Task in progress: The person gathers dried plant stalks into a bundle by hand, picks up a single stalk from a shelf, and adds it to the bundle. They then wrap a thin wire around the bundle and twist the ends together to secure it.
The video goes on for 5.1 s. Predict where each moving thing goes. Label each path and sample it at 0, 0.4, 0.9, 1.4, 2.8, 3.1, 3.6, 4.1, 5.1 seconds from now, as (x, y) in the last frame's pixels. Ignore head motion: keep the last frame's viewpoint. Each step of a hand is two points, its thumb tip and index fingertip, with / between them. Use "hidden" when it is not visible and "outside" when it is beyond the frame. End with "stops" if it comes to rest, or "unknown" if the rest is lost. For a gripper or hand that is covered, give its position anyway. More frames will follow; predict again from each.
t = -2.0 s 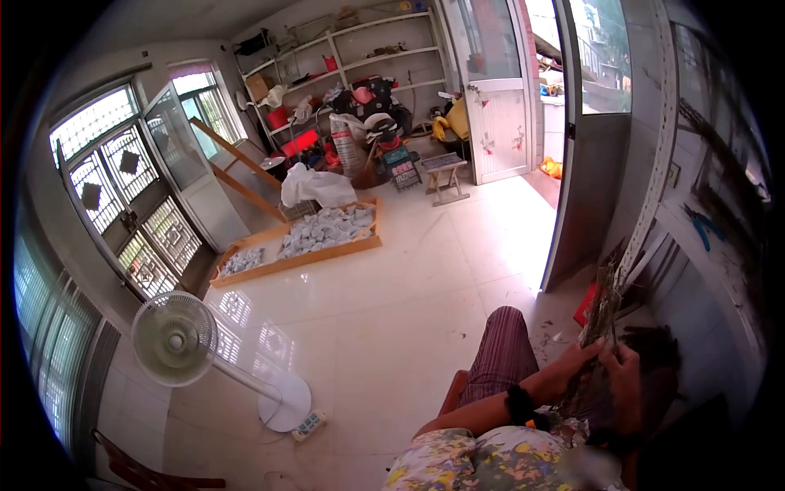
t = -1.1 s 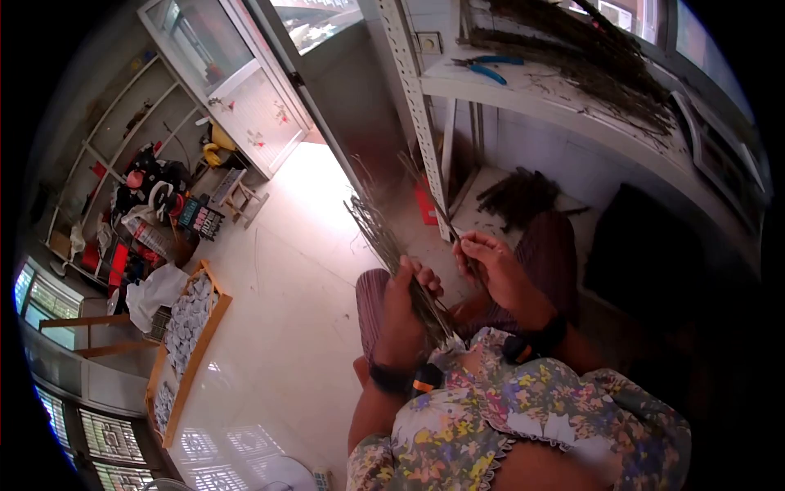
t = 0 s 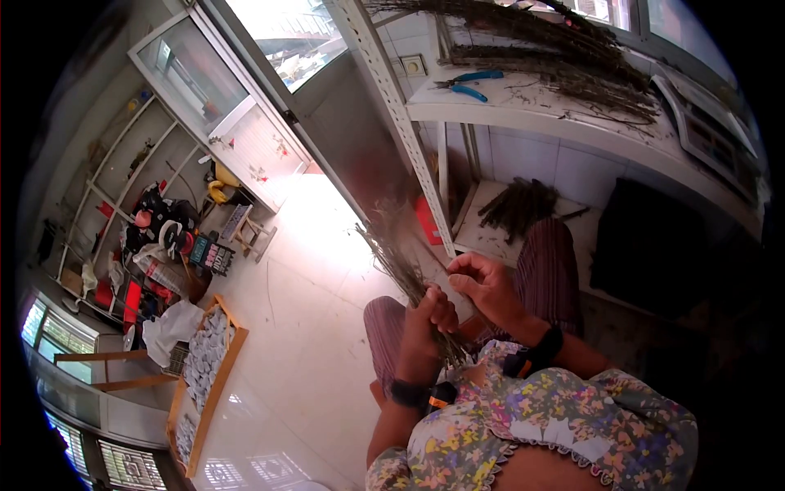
bundle of dried stalks: (416, 295) (421, 292) (424, 294) (396, 298) (413, 297) (432, 294) (429, 292) (454, 269) (476, 276)
single dried stalk: (446, 271) (441, 278) (443, 286) (464, 272) (462, 283) hidden hidden hidden hidden
left hand: (429, 288)/(438, 295) (436, 290)/(442, 290) (433, 290)/(446, 294) (393, 290)/(410, 298) (413, 298)/(434, 301) (436, 298)/(455, 301) (434, 302)/(444, 307) (468, 305)/(460, 305) (471, 307)/(460, 300)
right hand: (453, 279)/(452, 274) (447, 288)/(447, 280) (449, 292)/(448, 286) (468, 265)/(458, 265) (486, 255)/(479, 248) (459, 283)/(452, 276) (452, 282)/(441, 273) (446, 274)/(434, 236) (467, 236)/(482, 261)

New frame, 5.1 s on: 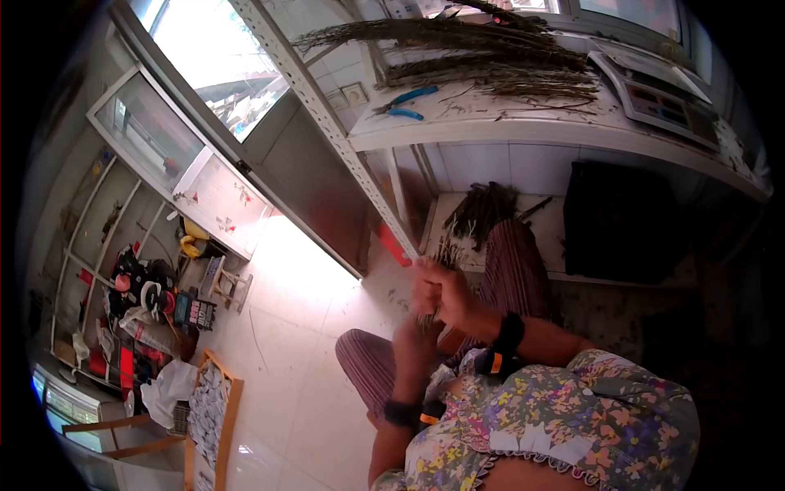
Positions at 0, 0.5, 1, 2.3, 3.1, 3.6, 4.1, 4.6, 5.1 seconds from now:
bundle of dried stalks: (435, 295) (450, 260) (416, 278) (377, 309) (338, 321) (373, 317) (372, 331) (376, 328) (384, 334)
left hand: (439, 324)/(428, 319) (337, 318)/(329, 302) (431, 308)/(403, 262) (337, 315)/(339, 325) (280, 320)/(306, 338) (354, 294)/(362, 315) (364, 329)/(371, 308) (355, 305)/(363, 330) (347, 333)/(369, 309)
right hand: (416, 259)/(436, 280) (495, 176)/(502, 211) (469, 196)/(473, 230) (421, 254)/(415, 274) (376, 322)/(362, 299) (396, 323)/(390, 313) (404, 356)/(395, 341) (403, 355)/(395, 342) (407, 361)/(393, 349)

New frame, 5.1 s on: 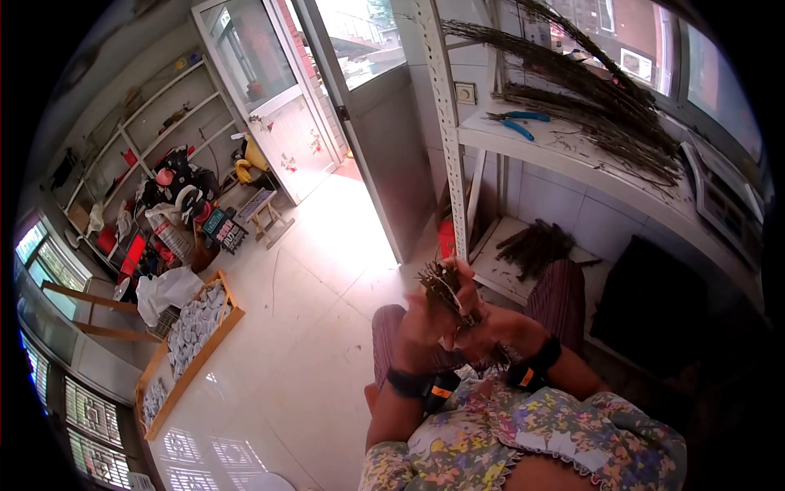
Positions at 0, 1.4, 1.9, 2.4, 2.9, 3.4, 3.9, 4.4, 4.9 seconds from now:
bundle of dried stalks: (456, 307) (442, 306) (453, 314) (462, 310) (421, 301) (443, 294) (482, 284) (497, 284) (497, 289)
left hand: (440, 288)/(461, 276) (462, 285)/(463, 309) (471, 289)/(468, 316) (457, 290)/(449, 312) (390, 291)/(391, 317) (414, 275)/(412, 299) (459, 257)/(455, 278) (480, 256)/(475, 272) (482, 259)/(474, 280)
right hand: (458, 343)/(448, 327) (447, 319)/(447, 318) (460, 343)/(460, 334) (481, 338)/(469, 289) (562, 274)/(560, 252) (636, 262)/(635, 253) (673, 298)/(672, 294) (635, 321)/(636, 322) (618, 314)/(618, 320)

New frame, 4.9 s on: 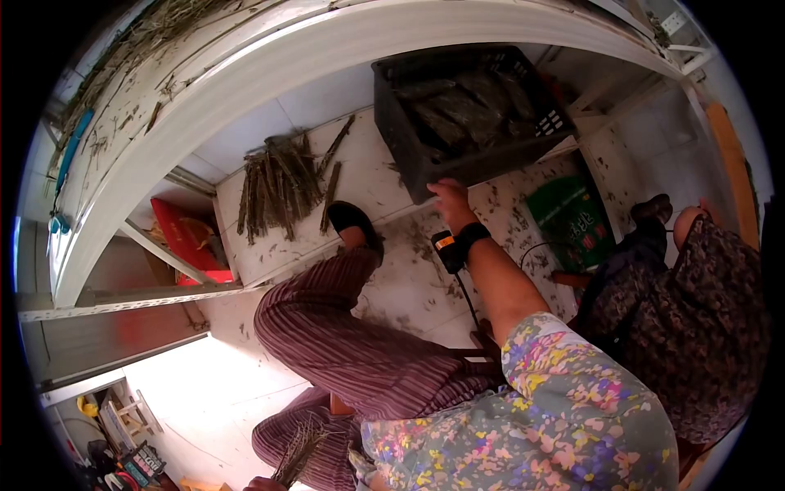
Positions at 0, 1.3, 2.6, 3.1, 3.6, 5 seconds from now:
bundle of dried stalks: (285, 474) outside outside outside outside outside
left hand: outside outside (282, 488)/(275, 478) outside outside (339, 482)/(328, 490)
right hand: (428, 181)/(434, 180) (455, 186)/(416, 160) (238, 463)/(204, 437) (278, 457)/(236, 431) outside/(302, 482) (301, 462)/(304, 453)

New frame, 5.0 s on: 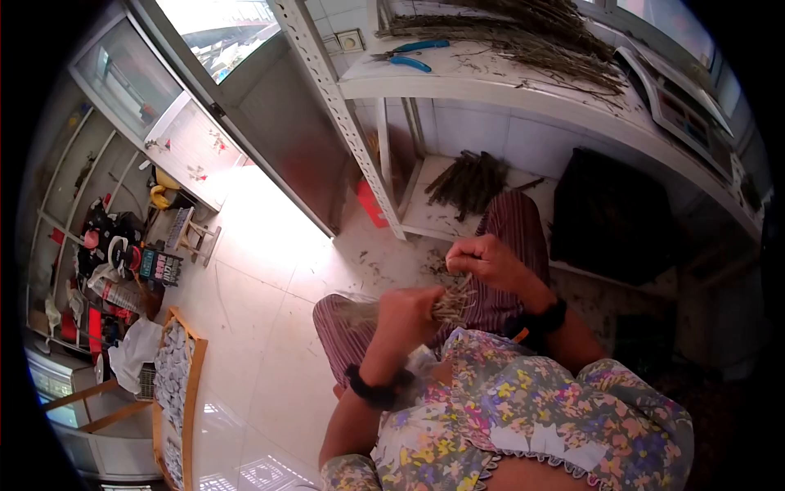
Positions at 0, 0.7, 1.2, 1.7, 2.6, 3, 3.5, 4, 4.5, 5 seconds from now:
bundle of dried stalks: (399, 311) (413, 278) (382, 300) (438, 286) (403, 299) (392, 294) (424, 296) (418, 291) (398, 294) (407, 294)
thin wire: (456, 281) (449, 266) (453, 264) (463, 269) (444, 271) (462, 280) (445, 284) (439, 277) (427, 286) (432, 280)
left hand: (448, 309)/(438, 306) (441, 258)/(434, 272) (447, 285)/(434, 276) (465, 282)/(461, 286) (432, 270)/(421, 275) (457, 298)/(448, 293) (454, 290)/(457, 288) (446, 279)/(432, 289) (428, 279)/(415, 290) (432, 270)/(426, 280)
right hand: (450, 266)/(453, 266) (499, 236)/(491, 262) (464, 257)/(462, 274) (488, 216)/(485, 243) (484, 234)/(479, 262) (455, 231)/(465, 254) (461, 237)/(461, 261) (452, 248)/(454, 263) (441, 285)/(439, 287) (485, 248)/(479, 275)

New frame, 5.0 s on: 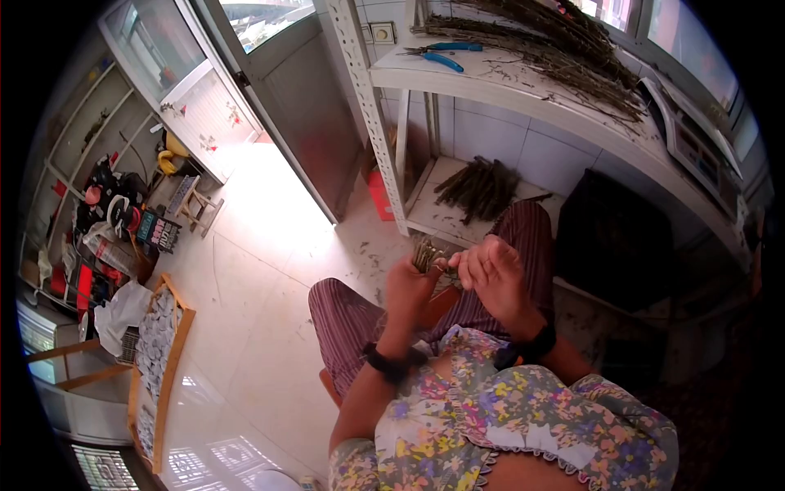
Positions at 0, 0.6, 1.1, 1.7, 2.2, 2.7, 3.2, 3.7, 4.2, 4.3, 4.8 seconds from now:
bundle of dried stalks: (413, 282) (396, 294) (380, 295) (431, 280) (407, 283) (392, 291) (391, 277) (425, 269) (408, 272) (403, 272) (369, 290)
thin wire: (444, 269) (442, 275) (449, 270) (448, 258) (440, 264) (444, 267) (461, 266) (445, 260) (434, 259) (420, 256) hidden
left hand: (442, 261)/(434, 270) (429, 258)/(417, 257) (437, 272)/(429, 272) (459, 268)/(450, 271) (434, 253)/(423, 253) (427, 256)/(420, 256) (451, 290)/(445, 286) (447, 270)/(440, 257) (429, 254)/(421, 258) (424, 253)/(416, 257) (380, 260)/(376, 268)
right hand: (500, 243)/(490, 270) (476, 266)/(478, 290) (467, 264)/(472, 287) (492, 228)/(486, 257) (460, 280)/(458, 290) (454, 283)/(456, 292) (485, 218)/(485, 246) (480, 230)/(476, 249) (477, 240)/(468, 255) (473, 241)/(464, 255) (531, 208)/(535, 203)

